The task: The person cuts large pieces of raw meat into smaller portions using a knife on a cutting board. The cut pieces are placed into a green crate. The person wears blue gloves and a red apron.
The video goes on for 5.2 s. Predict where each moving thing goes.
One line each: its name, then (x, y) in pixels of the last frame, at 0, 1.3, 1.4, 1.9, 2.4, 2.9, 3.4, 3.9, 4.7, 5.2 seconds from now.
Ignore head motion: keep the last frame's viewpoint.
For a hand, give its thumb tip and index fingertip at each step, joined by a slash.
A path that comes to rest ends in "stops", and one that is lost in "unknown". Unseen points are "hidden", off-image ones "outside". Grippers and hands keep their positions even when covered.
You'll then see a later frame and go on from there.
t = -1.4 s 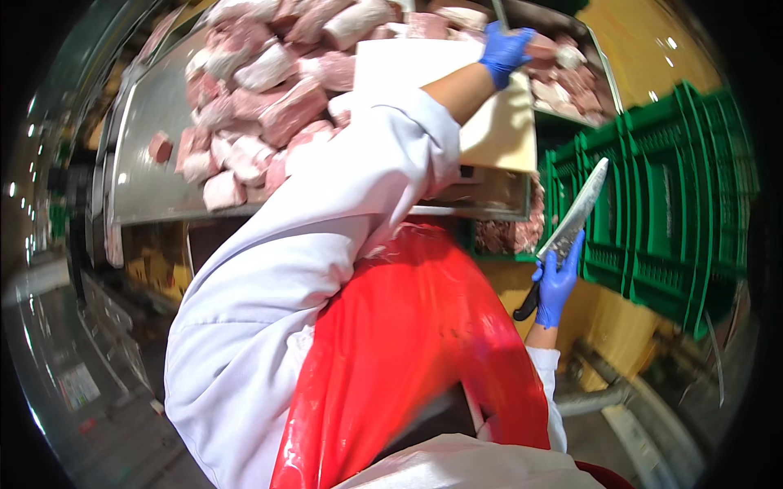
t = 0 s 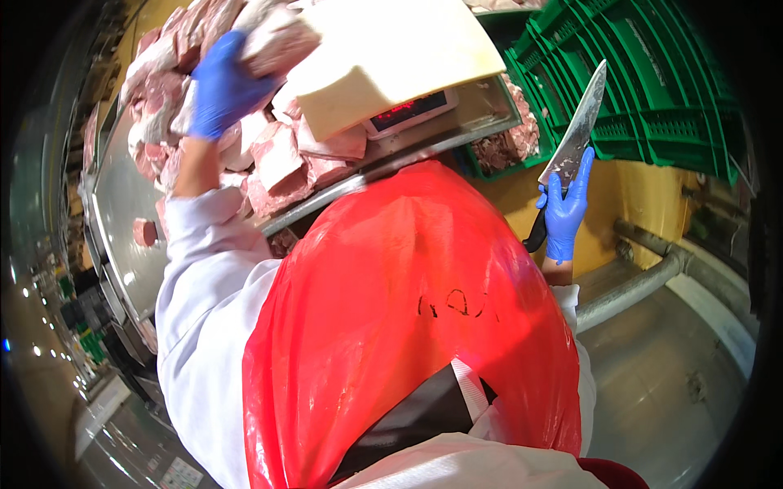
large black-handled knife: (566, 159) (421, 19) (408, 23) (484, 126) (380, 26) (436, 16) (438, 86) (385, 49) (560, 136) (562, 148)
large fat-capped pork loin piece: (276, 44) (365, 44) (365, 44) (365, 44) (365, 44) (376, 39) (384, 36) (384, 36) (384, 36) (397, 36)
small ragged meat scrap: hidden hidden hidden hidden hidden (383, 76) (374, 75) (371, 62) hidden hidden
left hand: (273, 71)/(256, 37) (354, 92)/(337, 80) (342, 94)/(327, 83) (361, 75)/(340, 69) (385, 79)/(375, 78) (387, 82)/(383, 72) (365, 87)/(358, 79) (369, 75)/(365, 72) (448, 5)/(443, 9) (398, 41)/(391, 9)
right hand: (551, 174)/(588, 150) (420, 27)/outside (420, 45)/outside (510, 158)/(497, 121) (417, 61)/(391, 24) (439, 46)/outside (502, 121)/(456, 85) (435, 90)/(404, 50) (555, 164)/(575, 122) (556, 174)/(577, 137)

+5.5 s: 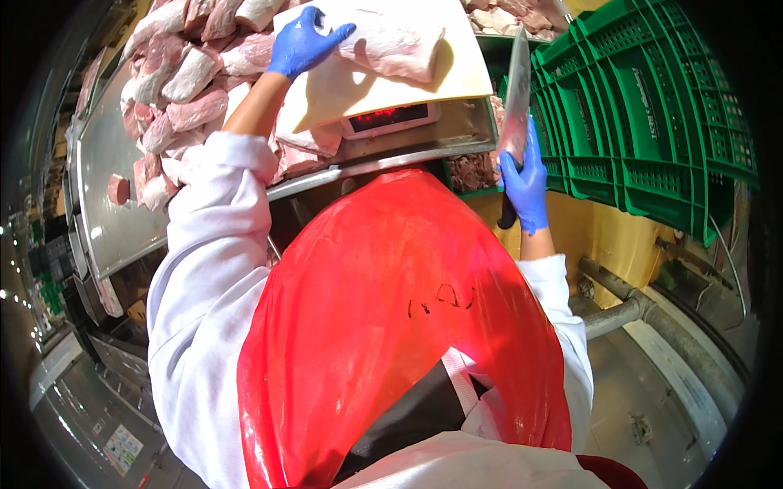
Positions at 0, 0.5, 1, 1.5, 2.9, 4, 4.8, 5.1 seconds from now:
large black-handled knife: (514, 132) (437, 24) (394, 79) (424, 58) (397, 124) (355, 57) (373, 89) (424, 141)
narrow meat strip: hidden hidden hidden (363, 86) (331, 92) (331, 92) (331, 92) hidden
left hand: (351, 29)/(319, 16) (333, 44)/(311, 30) (286, 84)/(275, 76) (359, 92)/(355, 86) (310, 60)/(301, 55) (360, 56)/(357, 64) (342, 65)/(333, 71) (341, 74)/(329, 50)
right hand: (504, 157)/(528, 121) (430, 47)/(445, 15) (458, 105)/(410, 83) (455, 98)/(439, 60) (421, 173)/(408, 131) (358, 92)/(373, 48) (402, 140)/(382, 87) (464, 196)/(435, 146)

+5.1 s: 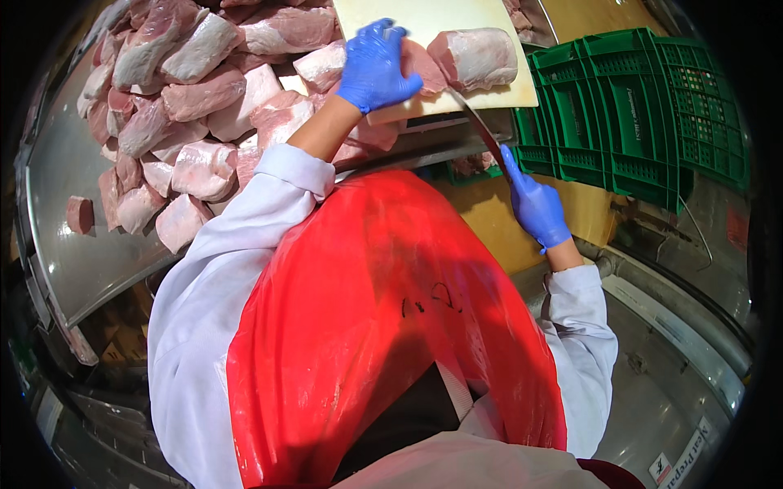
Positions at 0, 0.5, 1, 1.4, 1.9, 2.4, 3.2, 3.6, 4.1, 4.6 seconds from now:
large black-handled knife: (489, 142) (515, 108) (514, 92) (484, 81) (463, 48) (475, 174) (450, 130) (454, 53) (478, 135) (515, 122)
thick pink meat slice: (421, 67) (293, 98) (198, 298) hidden hidden hidden hidden hidden hidden hidden
thin pink meat slice: hidden hidden hidden hidden hidden hidden (431, 51) (434, 49) (417, 49) (174, 211)
left hand: (421, 69)/(408, 41) (293, 98)/(288, 93) (198, 309)/(191, 295) (199, 304)/(206, 319) (216, 75)/(188, 62) (465, 62)/(443, 47) (416, 40)/(405, 33) (429, 52)/(426, 45) (403, 44)/(400, 37) (170, 212)/(172, 202)
right hand: (521, 189)/(507, 149) (514, 135)/(532, 97) (514, 113)/(530, 78) (479, 106)/(489, 78) (459, 67)/(484, 28) (470, 210)/(493, 169) (450, 175)/(469, 124) (447, 47)/(464, 21) (500, 197)/(489, 146) (512, 149)/(532, 113)

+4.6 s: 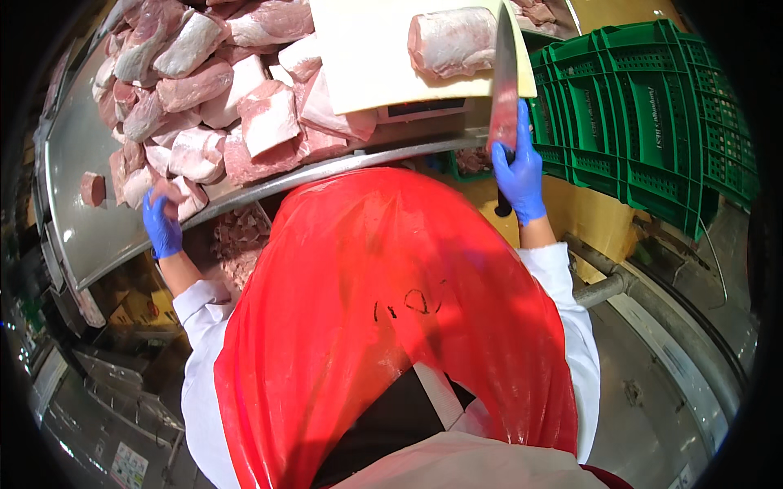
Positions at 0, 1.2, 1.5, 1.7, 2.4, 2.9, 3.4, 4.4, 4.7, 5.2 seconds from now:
large black-handled knife: (504, 112) (507, 104) (418, 54) (448, 94) (453, 85) (448, 71) (507, 140) (489, 11) (488, 52) (479, 24)
large fat-capped pork loin piece: (454, 43) (450, 44) (462, 43) (458, 44) (458, 44) (458, 44) (458, 44) (466, 44) (461, 48) (488, 38)
small pink meat slice: hidden hidden (401, 60) (412, 77) (427, 79) (389, 66) (332, 65) hidden hidden hidden
left hand: (162, 196)/(164, 187) (411, 62)/(392, 65) (408, 62)/(397, 68) (365, 64)/(360, 66) (413, 85)/(403, 79) (375, 69)/(356, 63) (332, 67)/(319, 61) (453, 83)/(443, 68) (406, 15)/(387, 2) (433, 46)/(425, 48)
right hand: (499, 143)/(524, 103) (509, 138)/(520, 101) (444, 99)/(434, 54) (487, 145)/(465, 101) (497, 125)/(461, 88) (480, 126)/(470, 80) (526, 178)/(527, 138) (480, 13)/outside (475, 59)/(483, 40) (479, 43)/(493, 5)

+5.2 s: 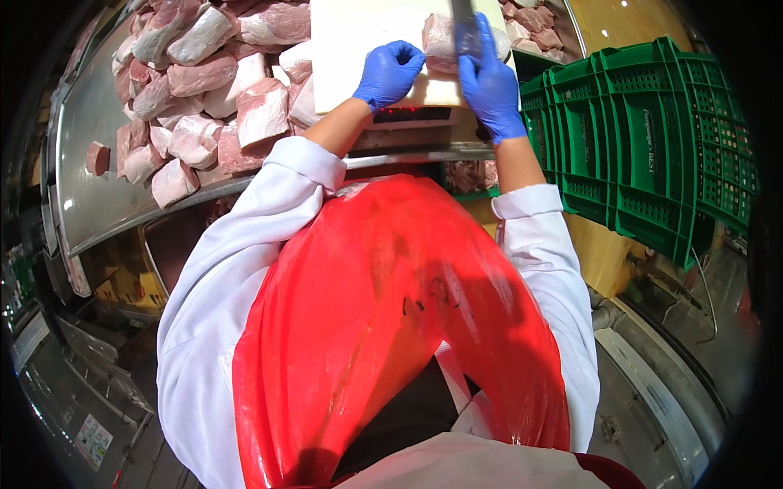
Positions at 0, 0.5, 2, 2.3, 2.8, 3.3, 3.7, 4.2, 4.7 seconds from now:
large black-handled knife: (466, 37) (483, 127) (447, 141) (481, 84) (436, 110) (457, 25) (406, 129) (469, 71) (426, 85)
left hand: (424, 58)/(418, 60) (412, 62)/(407, 63) (432, 21)/(423, 20) (451, 42)/(442, 43) (427, 32)/(425, 35) (423, 26)/(423, 28) (414, 1)/(414, 1) (449, 34)/(442, 30) (420, 17)/(418, 13)
right hand: (466, 56)/(480, 19) (519, 179)/(500, 139) (437, 189)/(462, 151) (466, 108)/(503, 77) (420, 165)/(441, 118) (442, 43)/(473, 12) (391, 172)/(420, 130) (467, 37)/(486, 34) (413, 147)/(435, 99)

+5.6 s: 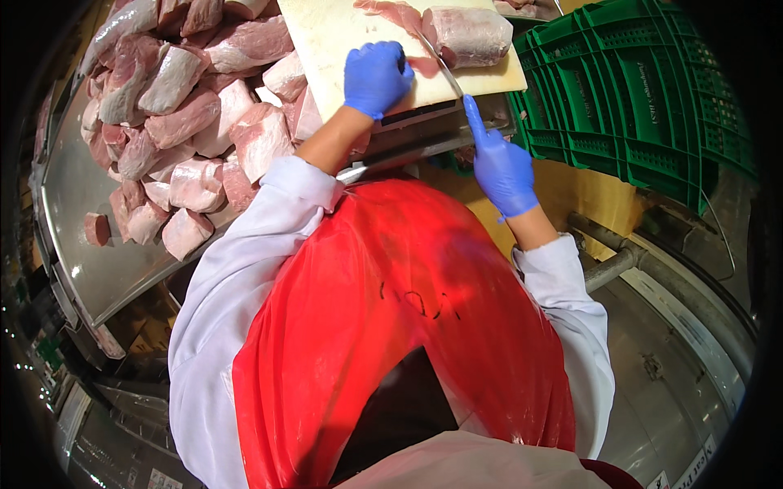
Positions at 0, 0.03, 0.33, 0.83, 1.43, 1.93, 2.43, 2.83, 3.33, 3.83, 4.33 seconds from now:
large black-handled knife: (456, 89) (459, 93) (471, 73) (460, 92) (535, 172) (569, 152) (553, 136) (550, 140) (515, 150) (341, 50) (299, 125)
large fat-capped pork loin piece: (469, 37) (469, 37) (469, 37) (469, 37) (469, 37) (469, 37) (406, 28) outside (489, 86) stops
thin pink meat trimmings: (394, 15) (394, 15) (413, 35) (419, 40) hidden hidden hidden hidden hidden hidden hidden
left hand: (405, 61)/(398, 63) (398, 56)/(391, 58) (402, 23)/(407, 17) (401, 30)/(400, 29) (448, 89)/(445, 89) (547, 55)/(545, 36) (453, 38)/outside outside outside (222, 65)/(218, 53) (221, 233)/(206, 225)
right hand: (487, 147)/(470, 99) (489, 153)/(474, 105) (465, 99)/(479, 52) (451, 141)/(455, 92) (537, 197)/(561, 171) (574, 176)/(598, 157) (566, 160)/(588, 136) (560, 159)/(580, 136) (532, 168)/(539, 148) (427, 60)/(429, 56) (491, 96)/(497, 101)

